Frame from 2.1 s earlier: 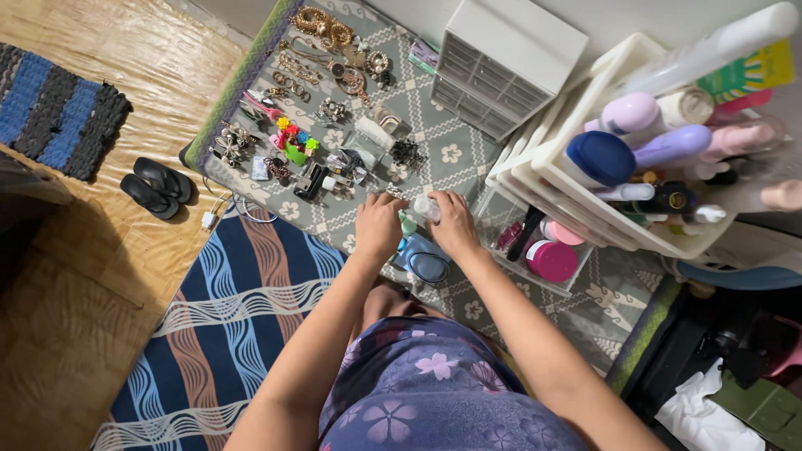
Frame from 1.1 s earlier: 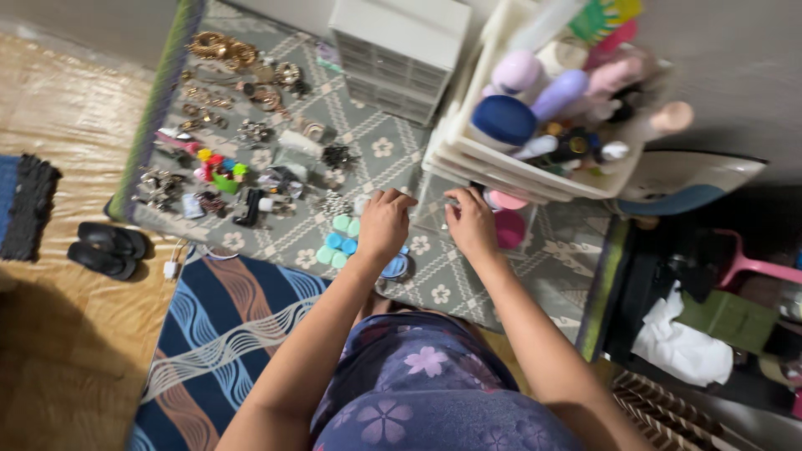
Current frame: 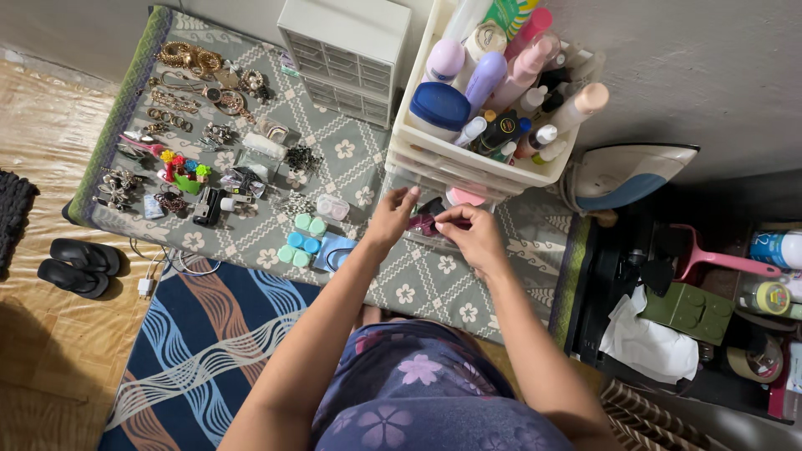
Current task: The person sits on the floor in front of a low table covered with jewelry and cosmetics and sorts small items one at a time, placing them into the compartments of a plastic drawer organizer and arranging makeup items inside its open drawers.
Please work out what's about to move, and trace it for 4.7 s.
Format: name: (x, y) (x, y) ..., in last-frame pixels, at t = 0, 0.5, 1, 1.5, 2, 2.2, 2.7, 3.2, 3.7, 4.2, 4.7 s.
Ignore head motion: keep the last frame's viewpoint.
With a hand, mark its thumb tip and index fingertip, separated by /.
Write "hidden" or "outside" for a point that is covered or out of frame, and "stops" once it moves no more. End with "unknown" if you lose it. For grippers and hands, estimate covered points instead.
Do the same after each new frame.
black makeup brush: (432, 210) (409, 223) (373, 252) (370, 255) (373, 256) (384, 266) stops
silver and green blister pack: hidden hidden (417, 218) (417, 218) (417, 218) (417, 218) (414, 208) (416, 206) (422, 193) (370, 196) (280, 230)
left hand: (415, 190)/(408, 189) (394, 199)/(403, 206) (359, 244)/(357, 231) (351, 255)/(341, 244) (354, 249)/(350, 243) (374, 240)/(369, 234) (363, 238)/(362, 232) (339, 225)/(336, 219) (357, 224)/(356, 217) (373, 209)/(365, 192) (291, 241)/(285, 223)
right hand: (438, 226)/(438, 221) (421, 241)/(426, 235) (386, 267)/(384, 241) (378, 265)/(375, 250) (384, 252)/(385, 242) (425, 212)/(429, 207) (408, 213)/(435, 188) (422, 211)/(424, 190) (427, 198)/(431, 179) (384, 206)/(388, 194) (307, 225)/(304, 215)

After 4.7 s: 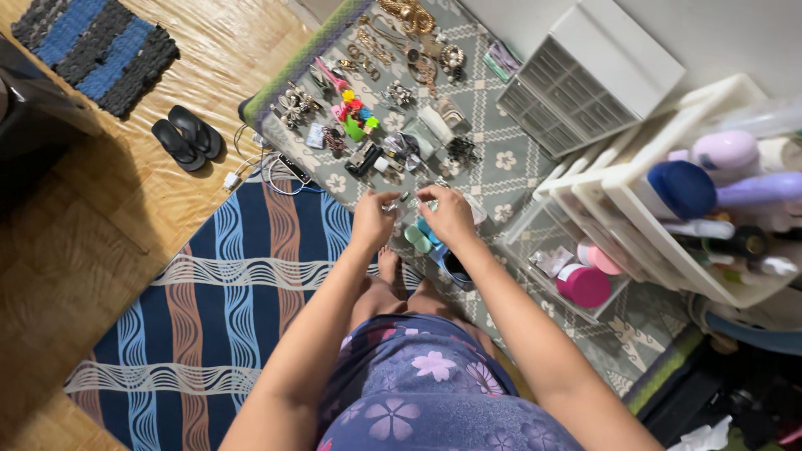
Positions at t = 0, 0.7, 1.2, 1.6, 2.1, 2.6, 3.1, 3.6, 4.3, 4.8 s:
pink foil blister pack: (551, 261) (551, 261) (551, 261) (551, 261) (538, 247) (524, 234) (422, 207) (402, 214) (405, 208) (394, 206)
left hand: (395, 212)/(397, 193) (399, 222)/(395, 211) (458, 220)/(458, 209) (501, 247)/(504, 239) (500, 239)/(502, 234) (505, 228)/(500, 211) (406, 201)/(404, 195) (386, 211)/(381, 208) (388, 206)/(382, 202) (497, 244)/(496, 237)
right hand: (419, 205)/(419, 195) (422, 215)/(415, 206) (491, 217)/(491, 208) (521, 262)/(529, 240) (525, 250)/(528, 236) (527, 222)/(526, 216) (438, 200)/(433, 192) (419, 208)/(422, 200) (422, 205)/(424, 194) (535, 258)/(554, 254)

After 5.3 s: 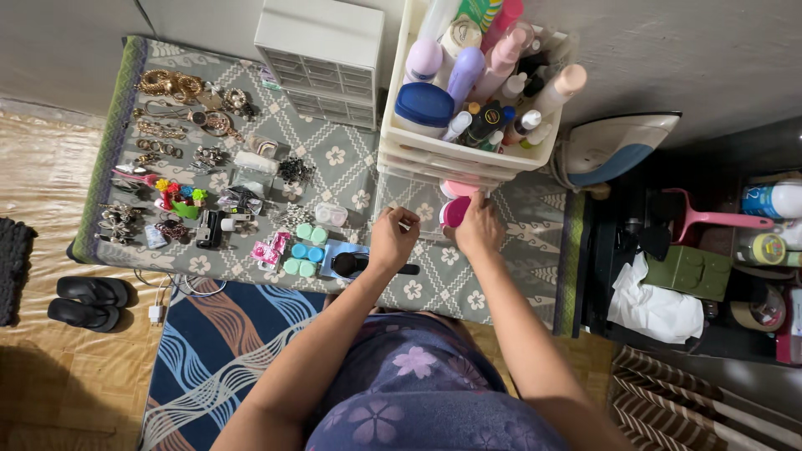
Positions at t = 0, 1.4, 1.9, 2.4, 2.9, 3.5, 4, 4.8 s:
jar with magenta lid: (456, 212) (355, 156) (353, 152) (359, 140) stops
jar with light pink lid: (457, 188) (457, 188) (457, 188) (457, 188) (457, 188) (456, 193) (455, 193) (425, 207)
left hand: (417, 224)/(414, 220) (366, 163)/(350, 156) (358, 168)/(346, 152) (360, 165)/(353, 144) (383, 198)/(385, 190) (443, 214)/(441, 178) (443, 214)/(436, 175) (422, 212)/(405, 203)
right hand: (443, 231)/(476, 191) (359, 210)/(391, 175) (354, 204)/(381, 163) (357, 199)/(385, 160) (439, 208)/(449, 195) (447, 210)/(468, 185) (445, 208)/(465, 181) (440, 222)/(444, 201)

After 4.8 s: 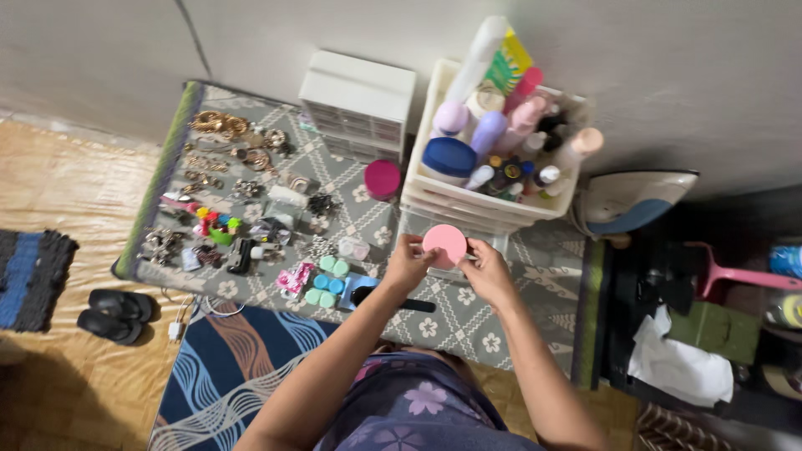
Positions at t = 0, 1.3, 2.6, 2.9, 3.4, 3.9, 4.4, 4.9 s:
jar with light pink lid: (444, 246) (368, 217) stops
small white bottle: hidden hidden (422, 242) (405, 232) (337, 224) (335, 232) (329, 229) (329, 229)
left hand: (440, 249)/(423, 239) (374, 222)/(357, 207) (406, 261)/(408, 253) (381, 247)/(378, 233) (315, 243)/(320, 231) (323, 246)/(327, 233) (391, 268)/(394, 263) (427, 265)/(426, 246)
right hand: (458, 260)/(462, 239) (406, 239)/(407, 213) (428, 250)/(426, 228) (409, 234)/(411, 212) (350, 232)/(340, 212) (356, 235)/(341, 219) (411, 255)/(412, 249) (460, 276)/(454, 253)

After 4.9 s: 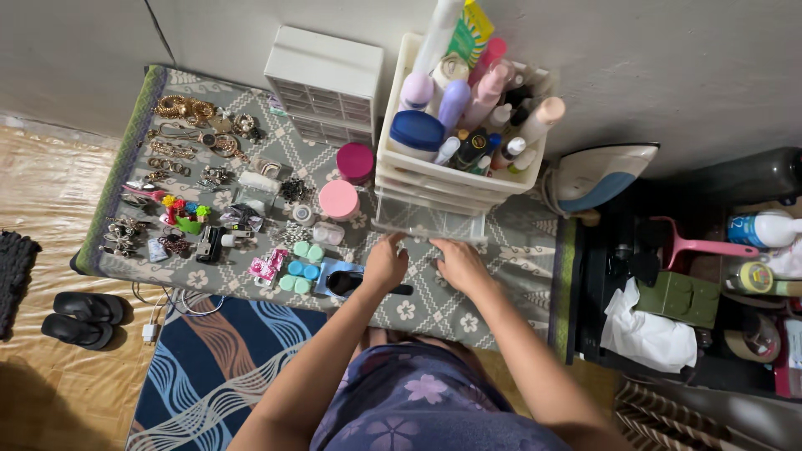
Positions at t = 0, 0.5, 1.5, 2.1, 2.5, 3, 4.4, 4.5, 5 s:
clear plastic drawer: (430, 218) (428, 201) hidden hidden hidden hidden hidden hidden hidden
clear drawer of makeup: hidden (431, 193) (438, 209) stops
tan makeup sponge: hidden hidden (396, 207) (370, 231) (353, 247) hidden (361, 256) stops
left hand: (405, 251)/(404, 233) (409, 216)/(401, 188) (388, 216)/(382, 210) (397, 199)/(393, 190) (365, 245)/(361, 239) (370, 252)/(366, 249) (357, 255)/(351, 241) (363, 253)/(355, 239) (356, 245)/(353, 233)
right hand: (438, 261)/(432, 239) (429, 233)/(429, 209) (428, 230)/(418, 229) (425, 252)/(415, 246) (402, 262)/(393, 256) (398, 267)/(391, 262) (393, 202)/(393, 203) (396, 204)/(396, 205) (398, 200)/(393, 195)

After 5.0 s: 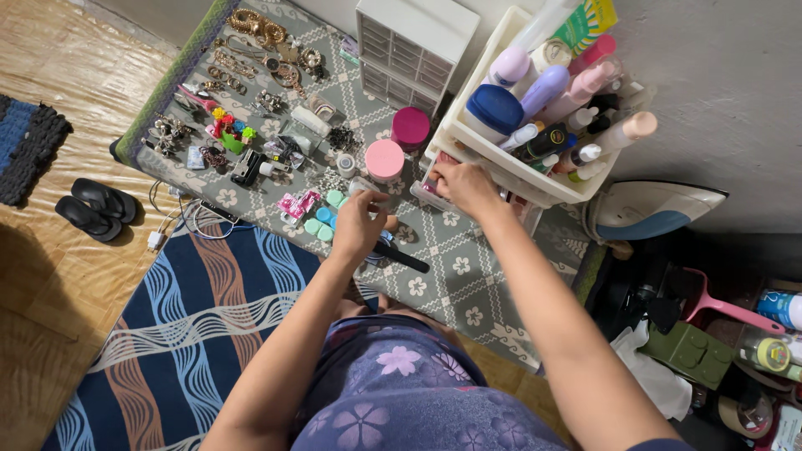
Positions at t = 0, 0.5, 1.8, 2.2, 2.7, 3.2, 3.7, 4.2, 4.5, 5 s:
small brown makeup sponge: (437, 177) (397, 220) hidden hidden hidden hidden (392, 213) stops
small round red blush pot: (446, 159) (446, 159) (446, 159) (442, 161) (433, 186) (424, 209) (416, 230) (410, 238) (408, 239) (404, 240)
left hand: (385, 211)/(385, 198) (363, 219)/(361, 210) (393, 225)/(395, 217) (415, 231)/(421, 225) (396, 228)/(400, 220) (390, 225)/(389, 219) (372, 226)/(374, 220) (370, 251)/(370, 245) (373, 248)/(375, 239) (392, 233)/(393, 226)
right hand: (437, 179)/(433, 173) (395, 223)/(393, 211) (439, 223)/(437, 209) (452, 181)/(444, 162) (445, 171)/(442, 164) (452, 170)/(451, 166) (414, 242)/(412, 216) (404, 248)/(412, 227) (401, 249)/(410, 225) (448, 204)/(448, 187)

